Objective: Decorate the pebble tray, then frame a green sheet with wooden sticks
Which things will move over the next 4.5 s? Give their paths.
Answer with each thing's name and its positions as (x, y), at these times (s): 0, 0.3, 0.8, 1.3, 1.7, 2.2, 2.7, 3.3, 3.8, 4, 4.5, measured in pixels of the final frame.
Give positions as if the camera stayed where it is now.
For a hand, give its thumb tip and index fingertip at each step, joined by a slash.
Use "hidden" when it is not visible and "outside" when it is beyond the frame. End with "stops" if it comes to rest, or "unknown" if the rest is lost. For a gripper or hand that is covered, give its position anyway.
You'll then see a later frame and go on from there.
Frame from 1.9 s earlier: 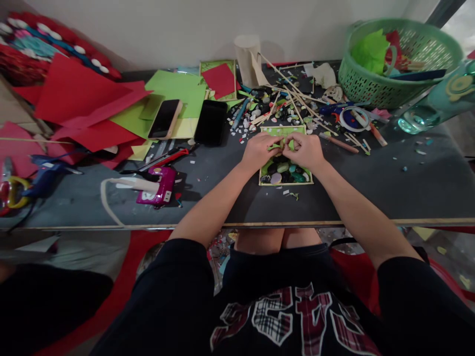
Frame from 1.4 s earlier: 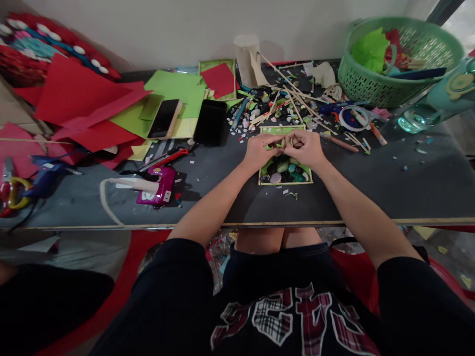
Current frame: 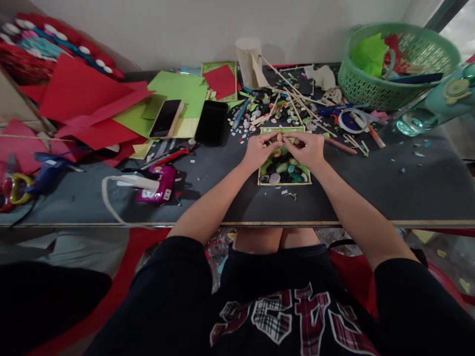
left hand: (285, 142)/(284, 135) (285, 145)/(285, 137) (284, 149)/(284, 139) (285, 148)/(283, 140) (286, 149)/(284, 140) (287, 149)/(287, 140) (284, 146)/(284, 136) (286, 150)/(285, 140) (285, 148)/(284, 139) (286, 149)/(285, 142) (287, 151)/(285, 144)
right hand: (285, 138)/(280, 139) (285, 143)/(282, 143) (285, 146)/(284, 146) (285, 147)/(284, 147) (286, 149)/(287, 149) (287, 147)/(289, 147) (286, 141)/(283, 139) (287, 145)/(284, 145) (285, 145)/(283, 144) (285, 146)/(284, 146) (286, 150)/(288, 150)

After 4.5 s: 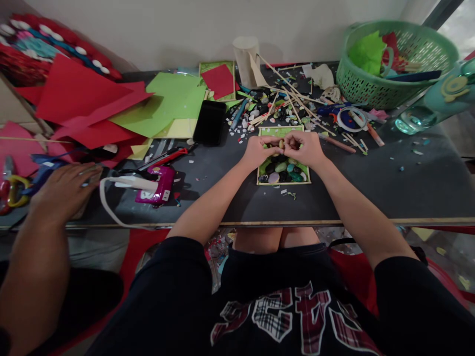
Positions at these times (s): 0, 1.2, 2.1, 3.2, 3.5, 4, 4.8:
pale yellow pebble: (281, 143) (280, 138) (272, 132) (275, 146) stops
left hand: (286, 150)/(284, 144) (283, 144)/(285, 133) (277, 135)/(277, 129) (273, 140)/(274, 145) (276, 141)/(274, 145) (277, 146)/(277, 147) (275, 142)/(279, 141)
right hand: (285, 149)/(287, 149) (334, 112)/(339, 95) (279, 144)/(268, 125) (284, 144)/(278, 144) (284, 144)/(278, 145) (287, 142)/(278, 144) (300, 132)/(289, 132)

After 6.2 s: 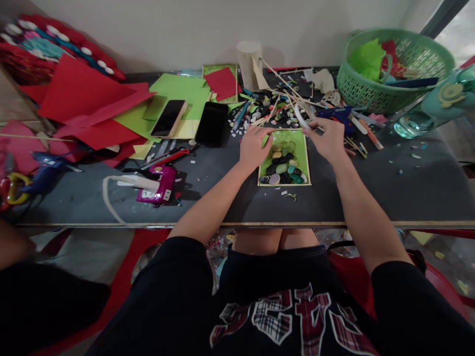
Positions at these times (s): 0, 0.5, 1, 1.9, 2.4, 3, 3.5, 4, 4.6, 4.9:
white tape roll: (301, 119) (285, 141) (287, 140) (293, 144) (297, 146) (342, 116) (324, 130) stops
left hand: (274, 135)/(276, 132) (282, 141)/(282, 125) (280, 138)/(280, 133) (284, 144)/(282, 143) (284, 150)/(286, 148) (279, 138)/(278, 135) (283, 142)/(283, 139) (263, 128)/(262, 115) (256, 129)/(253, 126) (258, 130)/(252, 130)
right hand: (302, 128)/(305, 130) (280, 148)/(279, 145) (284, 141)/(276, 137) (287, 145)/(288, 147) (289, 150)/(289, 153) (335, 114)/(333, 112) (286, 138)/(285, 137) (299, 128)/(297, 131) (305, 129)/(304, 121) (305, 129)/(303, 122)

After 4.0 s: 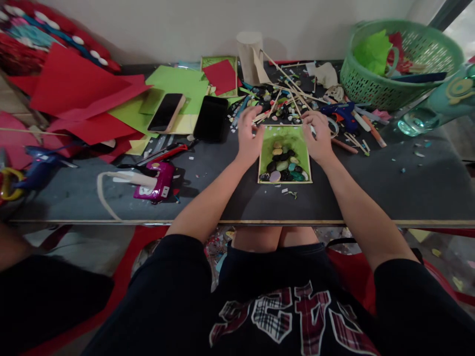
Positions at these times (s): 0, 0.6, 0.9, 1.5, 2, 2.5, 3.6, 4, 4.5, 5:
small white pebble: hidden hidden hidden (264, 119) (280, 130) (273, 125) (282, 134) (282, 138) stops
left hand: (263, 124)/(262, 110) (256, 125)/(254, 122) (259, 125)/(252, 125) (266, 123)/(265, 114) (283, 135)/(283, 127) (273, 127)/(278, 121) (282, 133)/(286, 136) (282, 134)/(286, 137) (283, 136)/(286, 140) (283, 137)/(285, 140)
right hand: (301, 123)/(299, 127) (307, 125)/(306, 117) (307, 126)/(305, 118) (291, 127)/(296, 117) (286, 132)/(288, 120) (286, 134)/(294, 119) (289, 130)/(291, 115) (282, 136)/(285, 111) (284, 134)/(286, 117) (282, 140)/(278, 124)

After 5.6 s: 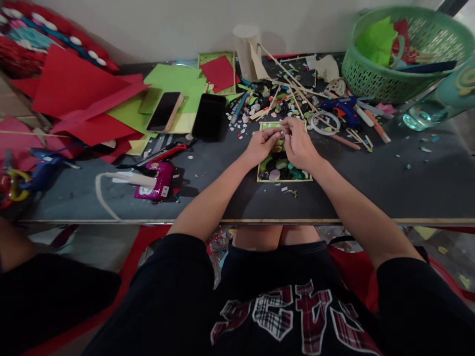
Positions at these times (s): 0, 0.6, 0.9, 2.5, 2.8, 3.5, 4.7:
small white pebble: (283, 133) (284, 131) (274, 124) (270, 124) (280, 135) (282, 137) hidden
left hand: (283, 133)/(289, 137) (282, 132)/(291, 132) (274, 123)/(283, 125) (269, 119)/(273, 122) (272, 135)/(280, 135) (278, 134)/(281, 139) (279, 127)/(277, 131)
right hand: (280, 137)/(275, 123) (289, 128)/(282, 116) (298, 118)/(296, 106) unknown

